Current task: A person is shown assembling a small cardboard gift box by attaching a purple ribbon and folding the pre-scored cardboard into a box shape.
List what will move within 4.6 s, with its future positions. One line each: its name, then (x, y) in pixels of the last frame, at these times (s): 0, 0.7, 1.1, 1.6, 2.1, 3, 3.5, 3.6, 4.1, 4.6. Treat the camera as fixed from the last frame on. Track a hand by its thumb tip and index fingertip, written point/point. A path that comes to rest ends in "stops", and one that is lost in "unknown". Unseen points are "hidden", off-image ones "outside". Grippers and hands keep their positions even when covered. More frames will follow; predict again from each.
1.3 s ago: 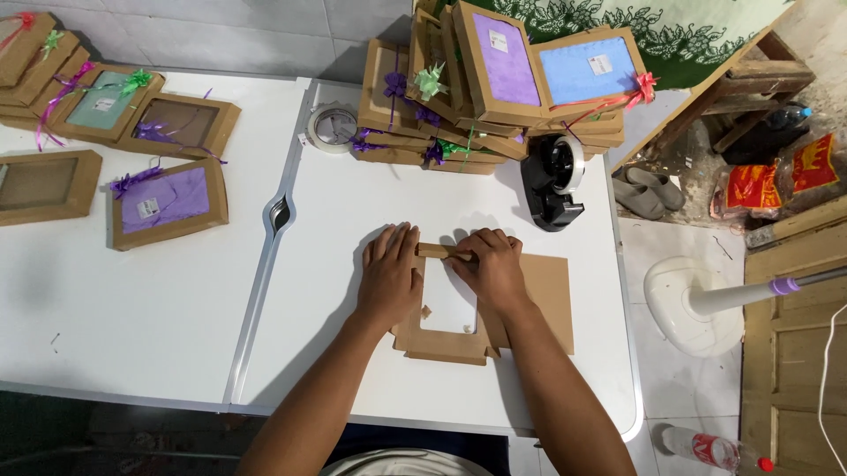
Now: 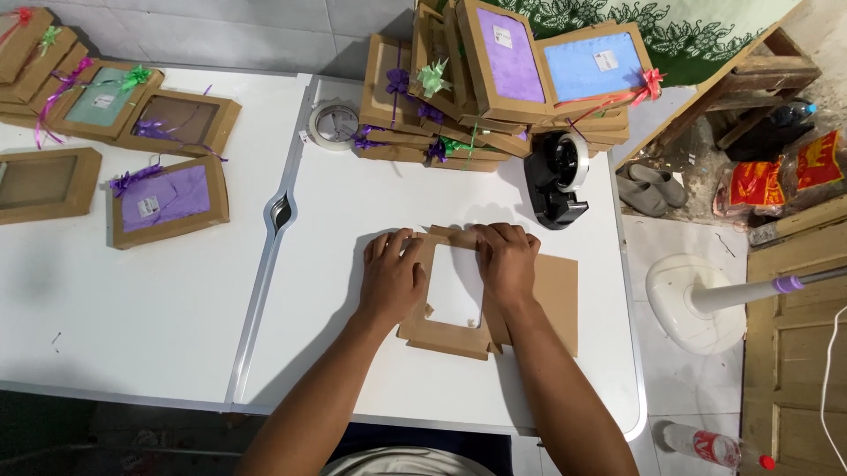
flat brown cardboard box blank with window: (487, 299) (472, 309) (428, 319) (421, 329) (439, 325) (437, 321) stops
left hand: (417, 266)/(421, 242) (404, 267)/(410, 245) (395, 238)/(410, 234) (396, 249)/(405, 233) (406, 250)/(410, 240) (445, 272)/(445, 239) (446, 272)/(444, 236) (446, 271)/(444, 235) (446, 272)/(437, 234) (444, 272)/(436, 241)
right hand: (481, 238)/(474, 231) (501, 249)/(497, 236) (473, 274)/(464, 232) (486, 255)/(480, 244) (497, 251)/(486, 244) (473, 258)/(461, 241) (470, 255)/(464, 235) (471, 256)/(464, 235) (467, 258)/(471, 234) (467, 258)/(471, 241)

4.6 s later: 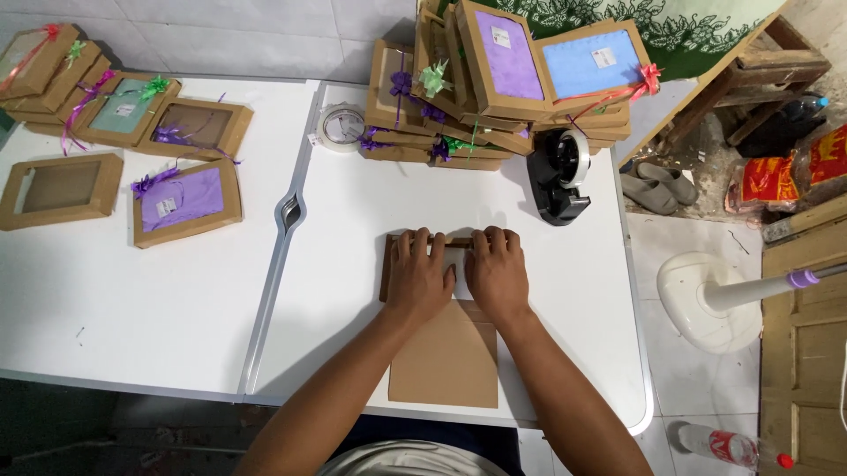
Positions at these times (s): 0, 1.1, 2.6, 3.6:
left hand: (449, 269)/(442, 239) (395, 237)/(398, 227) (393, 239)/(399, 223) (393, 229)/(399, 225)
right hand: (473, 255)/(476, 238) (474, 251)/(472, 231) (477, 249)/(476, 230) (491, 241)/(499, 213)

